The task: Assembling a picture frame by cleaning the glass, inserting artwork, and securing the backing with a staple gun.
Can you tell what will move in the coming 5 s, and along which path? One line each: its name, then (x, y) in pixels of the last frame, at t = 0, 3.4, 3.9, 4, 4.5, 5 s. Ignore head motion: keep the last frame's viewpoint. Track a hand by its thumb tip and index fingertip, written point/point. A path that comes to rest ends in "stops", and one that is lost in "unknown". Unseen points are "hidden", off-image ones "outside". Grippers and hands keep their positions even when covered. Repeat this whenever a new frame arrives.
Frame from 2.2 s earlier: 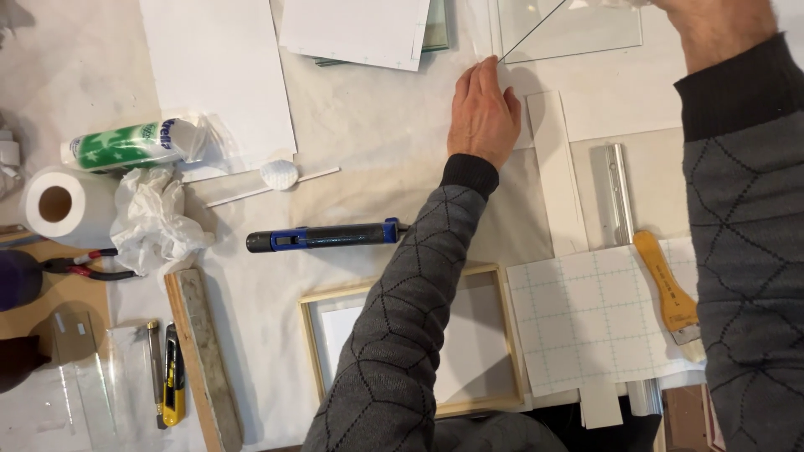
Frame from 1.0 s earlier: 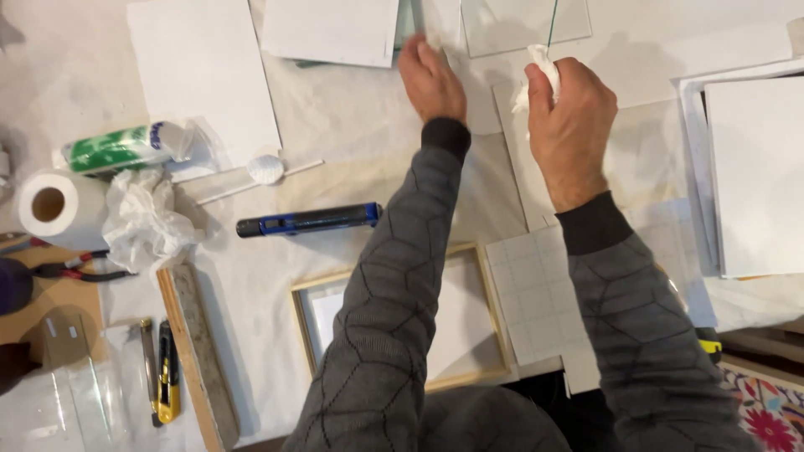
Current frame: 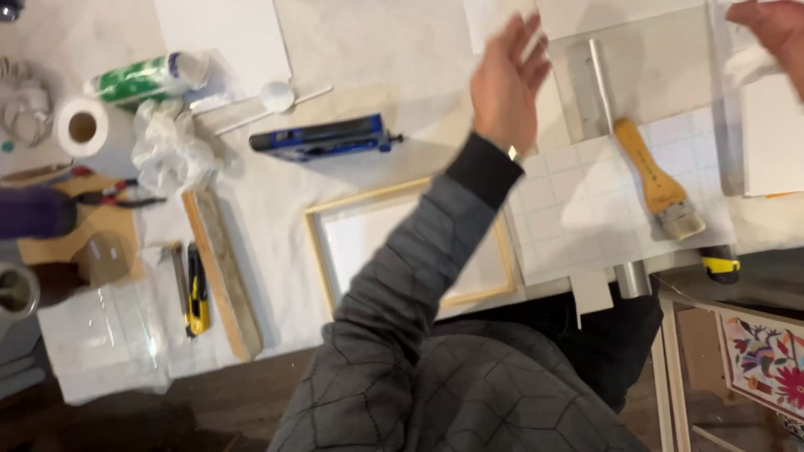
clear glass pane: (719, 94) hidden hidden hidden (501, 223) (461, 238)
small white tissue wad: (751, 63) hidden hidden hidden (625, 225) (554, 236)
left hand: (501, 34)/(518, 17) (572, 105)/(522, 61) (334, 266)/(319, 249) (336, 282)/(323, 262) (343, 304)/(334, 278) (341, 306)/(335, 281)

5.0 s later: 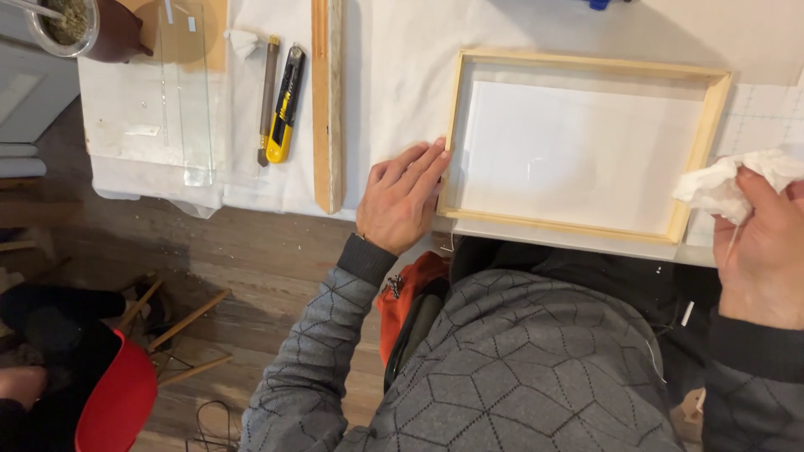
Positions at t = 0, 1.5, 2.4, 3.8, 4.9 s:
clear glass pane: (590, 157) (590, 151) (586, 158) outside hidden
small white tissue wad: (729, 185) (708, 175) (714, 186) hidden hidden
left hand: (435, 185)/(445, 151) (438, 183)/(446, 146) (439, 185)/(446, 147) (450, 186)/(449, 149) (439, 175)/(432, 141)
right hand: (751, 170)/(761, 149) (735, 183)/(726, 156) (746, 182)/(725, 176) outside unknown

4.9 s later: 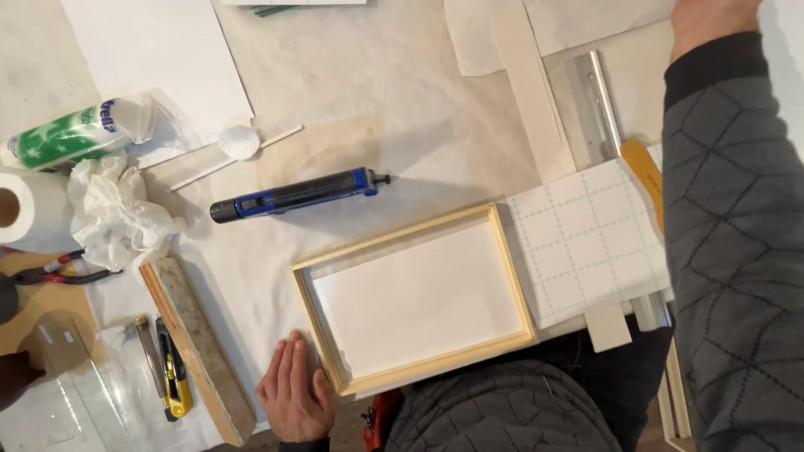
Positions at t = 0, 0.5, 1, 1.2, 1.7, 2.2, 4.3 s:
small white paper sheet: (295, 3) hidden hidden hidden hidden hidden (159, 61)
left hand: (316, 368)/(298, 342) (316, 369)/(296, 344) (316, 370)/(298, 344) (318, 371)/(300, 344) (317, 372)/(305, 345) (316, 371)/(304, 344) outside

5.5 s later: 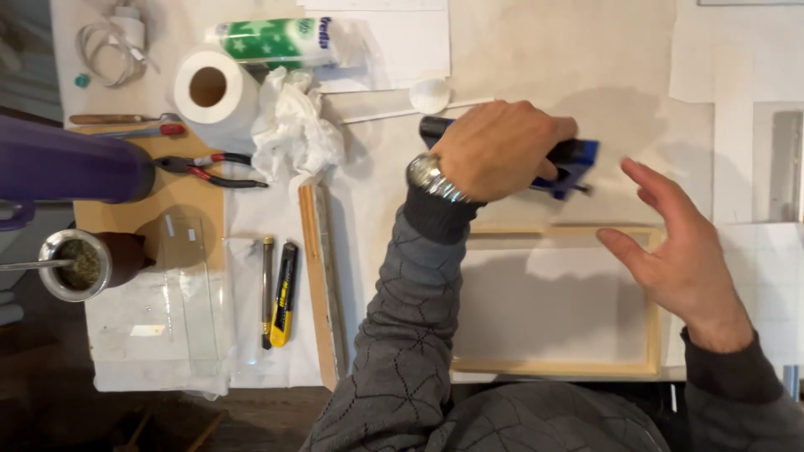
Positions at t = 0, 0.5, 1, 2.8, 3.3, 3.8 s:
blue staple gun: (534, 153) (458, 20) hidden outside stops
left hand: (544, 162)/(546, 141) (568, 193)/(548, 150) (531, 189)/(522, 157) outside outside (482, 5)/outside
right hand: (603, 224)/(626, 164) (532, 17)/(505, 12) (279, 8)/outside unknown

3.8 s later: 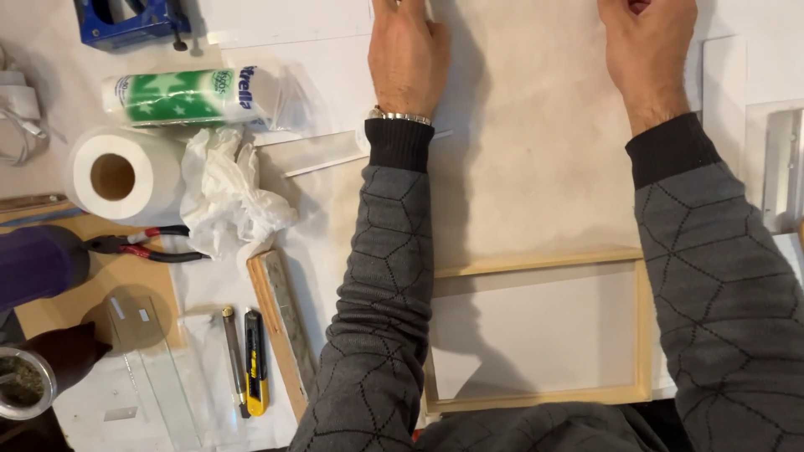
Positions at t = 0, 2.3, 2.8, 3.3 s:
left hand: (422, 25)/outside (429, 10)/outside (450, 2)/outside outside/(439, 5)
right hand: outside/(622, 16) (790, 36)/(793, 24) unknown

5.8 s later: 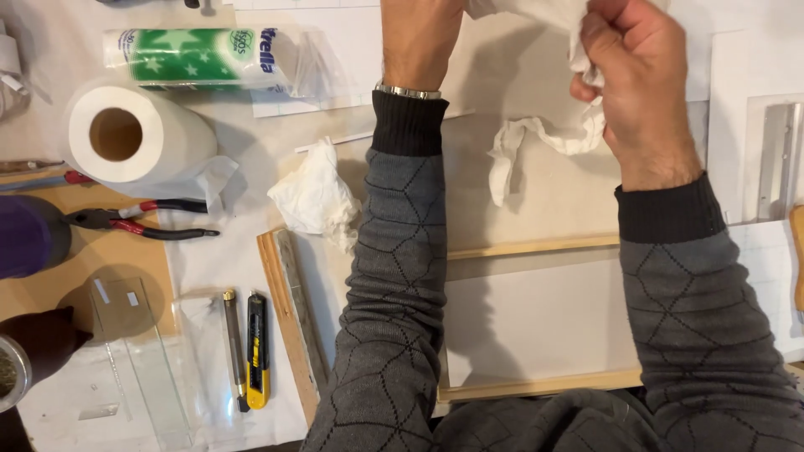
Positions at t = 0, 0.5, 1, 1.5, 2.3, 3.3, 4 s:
long crumpled white tissue: (559, 25) (542, 43) (564, 39) (630, 39) (592, 8) (620, 79) (591, 91)
right hand: (593, 13)/(583, 24) (573, 27)/(578, 9) (608, 11)/(607, 12) (662, 24)/outside (667, 17)/outside outside (658, 53)/(671, 43)

